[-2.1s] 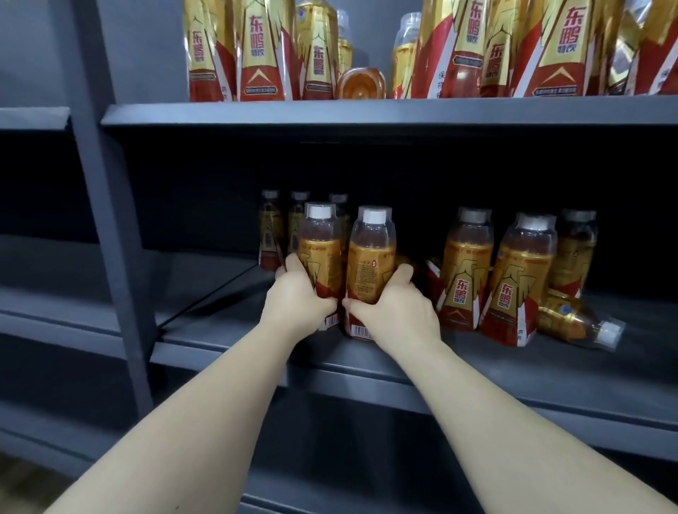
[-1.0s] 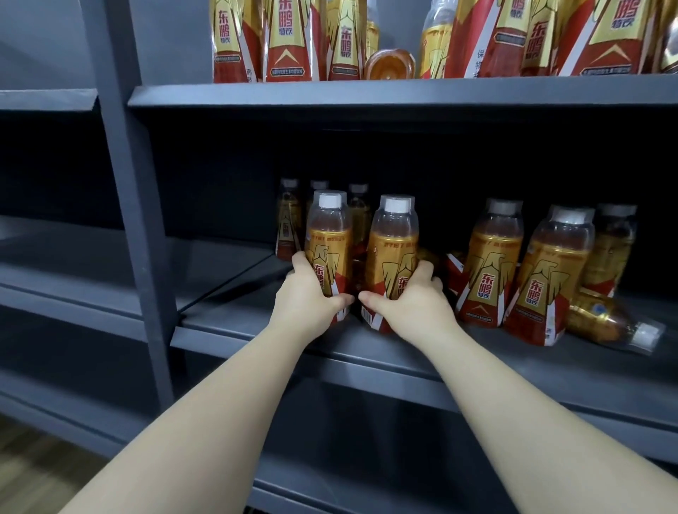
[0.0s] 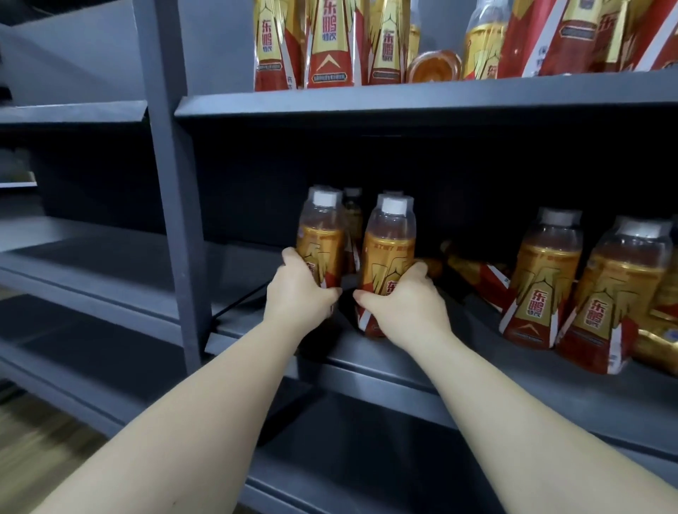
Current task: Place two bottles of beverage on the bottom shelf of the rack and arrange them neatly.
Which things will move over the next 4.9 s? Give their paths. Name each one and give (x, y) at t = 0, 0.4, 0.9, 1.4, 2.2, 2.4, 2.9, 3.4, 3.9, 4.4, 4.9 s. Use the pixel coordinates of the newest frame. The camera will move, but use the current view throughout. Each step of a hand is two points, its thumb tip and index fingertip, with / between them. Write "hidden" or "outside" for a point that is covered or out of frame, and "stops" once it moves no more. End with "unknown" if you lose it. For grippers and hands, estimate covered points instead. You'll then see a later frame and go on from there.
gold and red drink bottle: (320, 252) (298, 242) (309, 232) (312, 231) (313, 230) (312, 231) (314, 231) (313, 230) stops
gold and red drink bottle: (387, 265) (341, 250) (344, 237) stops
left hand: (339, 287)/(303, 265) (308, 269)/(284, 252) (313, 257)/(297, 242) (320, 255)/(301, 237) (322, 256)/(299, 237) (322, 256)/(300, 238) (323, 256)/(302, 239) (323, 260)/(298, 238) (321, 264)/(305, 250) (366, 283)/(346, 258) (423, 297)/(403, 258)
right hand: (355, 289)/(403, 274) (314, 268)/(356, 259) (321, 254)/(354, 249) (324, 252)/(358, 246) (328, 252)/(358, 248) (328, 252)/(361, 245) (330, 252)/(364, 245) (324, 253)/(360, 251) (320, 262)/(344, 259) (365, 278)/(376, 254) (420, 295)/(434, 269)

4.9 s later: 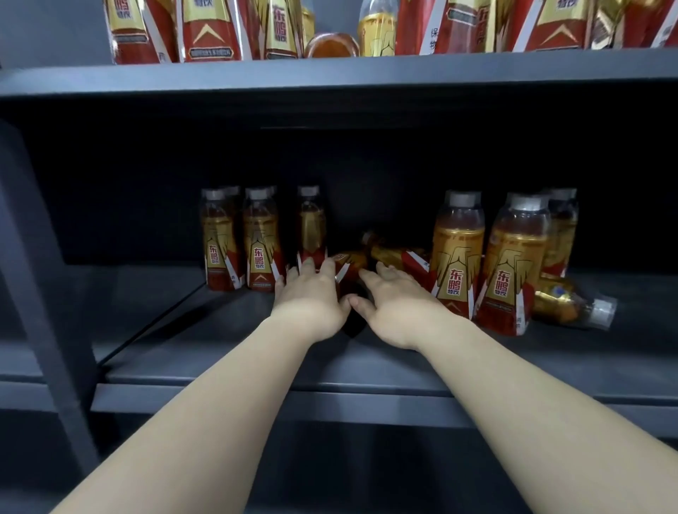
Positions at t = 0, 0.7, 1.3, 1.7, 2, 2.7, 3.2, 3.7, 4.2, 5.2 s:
gold and red drink bottle: (347, 265) (350, 262) (315, 273) (303, 275) (309, 275) (258, 255) (251, 254) stops
gold and red drink bottle: (311, 228) (311, 228) (311, 228) (311, 228) (311, 228) (311, 228) (311, 228) (316, 230) (320, 234) (315, 254)
left hand: (352, 293)/(327, 255) (358, 280)/(346, 261) (317, 299)/(315, 267) (319, 300)/(309, 262) (309, 298)/(302, 259) (280, 266)/(226, 232) (277, 259)/(221, 233) (274, 261)/(215, 230) stops
right hand: (349, 293)/(360, 263) (368, 294)/(371, 270) (344, 299)/(347, 270) (343, 301)/(344, 271) (346, 293)/(352, 266) (305, 289)/(313, 264) (299, 280)/(313, 259) (302, 246)/(318, 256) (299, 253)/(330, 250) (290, 279)/(326, 247)

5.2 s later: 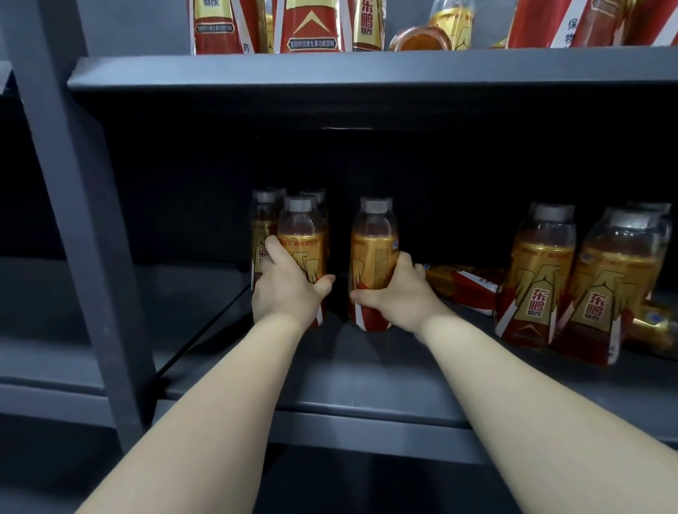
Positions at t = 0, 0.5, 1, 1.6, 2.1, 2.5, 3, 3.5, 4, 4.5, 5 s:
gold and red drink bottle: (302, 261) (302, 261) (301, 259) (281, 259) (252, 257) stops
gold and red drink bottle: (374, 264) (374, 263) (370, 263) (350, 262) (304, 260) (308, 257) stops
left hand: (333, 274)/(274, 237) (333, 285)/(274, 238) (333, 289)/(272, 244) (308, 284)/(260, 266) (277, 277)/(238, 259) (280, 275)/(242, 258) (281, 275)/(242, 257) (281, 287)/(242, 253) (281, 286)/(243, 255) (282, 289)/(231, 257) (290, 305)/(256, 283)
right hand: (350, 290)/(384, 256) (346, 286)/(394, 254) (344, 292)/(390, 258) (326, 289)/(365, 262) (280, 286)/(320, 259) (284, 281)/(324, 256) (284, 279)/(324, 255) (283, 283)/(321, 256) (284, 281)/(324, 257) (286, 285)/(328, 261) (317, 303)/(340, 272)

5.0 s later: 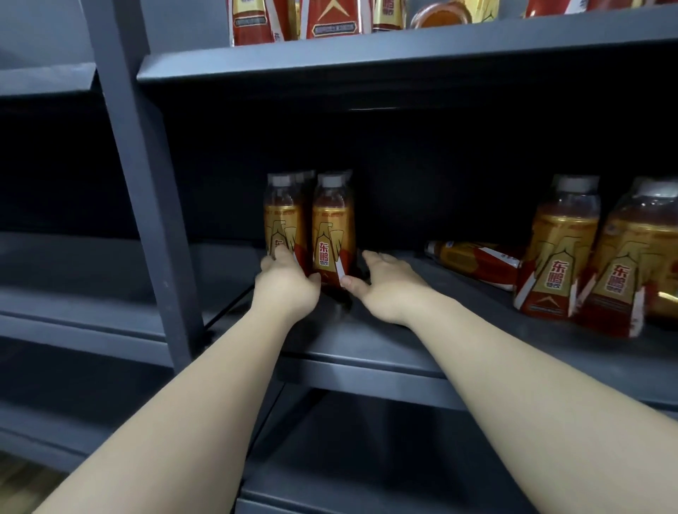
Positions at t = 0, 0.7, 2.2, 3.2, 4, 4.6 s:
gold and red drink bottle: (558, 248) (558, 248) (554, 242) (378, 247) (266, 244) (267, 242)
gold and red drink bottle: (630, 258) (630, 258) (623, 256) (432, 251) (326, 247) (324, 245)
left hand: (317, 275)/(286, 255) (485, 318)/(462, 272) (576, 272)/(522, 228) (396, 264)/(348, 228) (283, 260)/(241, 230) (289, 267)/(239, 228)
right hand: (341, 272)/(363, 246) (499, 306)/(492, 272) (596, 281)/(648, 251) (419, 271)/(446, 242) (312, 265)/(347, 237) (309, 262)/(350, 232)

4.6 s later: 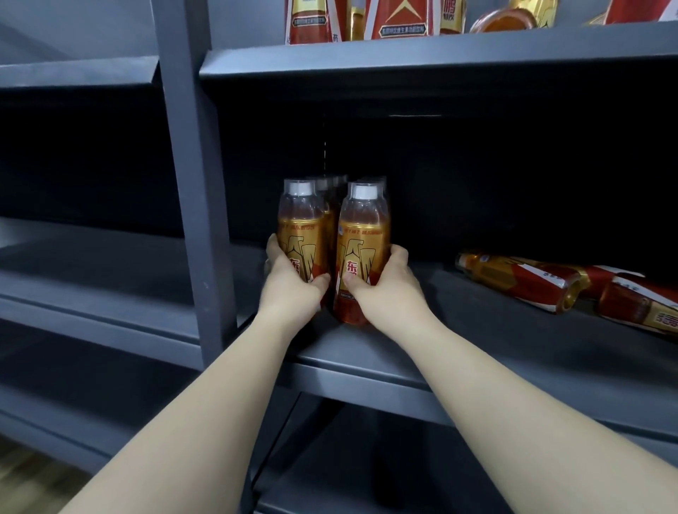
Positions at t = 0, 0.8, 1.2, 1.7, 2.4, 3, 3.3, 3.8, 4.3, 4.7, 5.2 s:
gold and red drink bottle: (651, 311) (651, 311) (651, 311) (651, 311) (651, 311) (651, 311) (651, 311) (651, 311) (618, 313) (603, 265) (576, 272)
left hand: (323, 273)/(273, 231) (323, 276)/(284, 241) (326, 279)/(276, 238) (322, 281)/(269, 238) (381, 319)/(342, 301) (558, 325)/(502, 284) (643, 341)/(585, 301) outside outside outside outside/(632, 244)
right hand: (346, 270)/(387, 241) (342, 282)/(377, 258) (341, 284)/(378, 257) (341, 286)/(377, 263) (407, 321)/(415, 285) (598, 331)/(585, 299) (670, 348)/(651, 320) outside outside outside outside

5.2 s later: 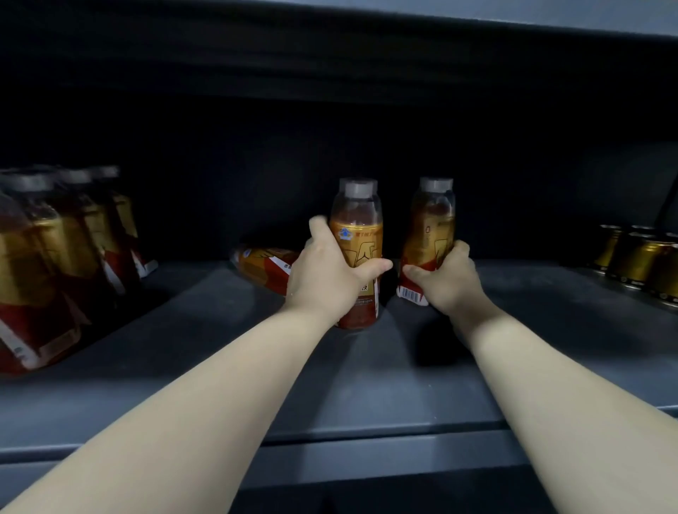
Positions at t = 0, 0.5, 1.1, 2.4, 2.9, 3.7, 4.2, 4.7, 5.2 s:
gold and red drink bottle: (355, 254) (353, 253) (330, 267) (203, 281) (59, 294) outside outside outside outside
gold and red drink bottle: (428, 242) (438, 249) (426, 275) (277, 299) (40, 331) outside outside outside outside
left hand: (392, 258)/(339, 230) (382, 276)/(333, 224) (361, 293)/(309, 237) (222, 329)/(146, 276) (0, 369)/outside outside outside outside outside
right hand: (401, 265)/(440, 249) (410, 263)/(450, 254) (383, 287)/(433, 267) (251, 318)/(314, 286) (61, 340)/(168, 300) outside outside outside outside

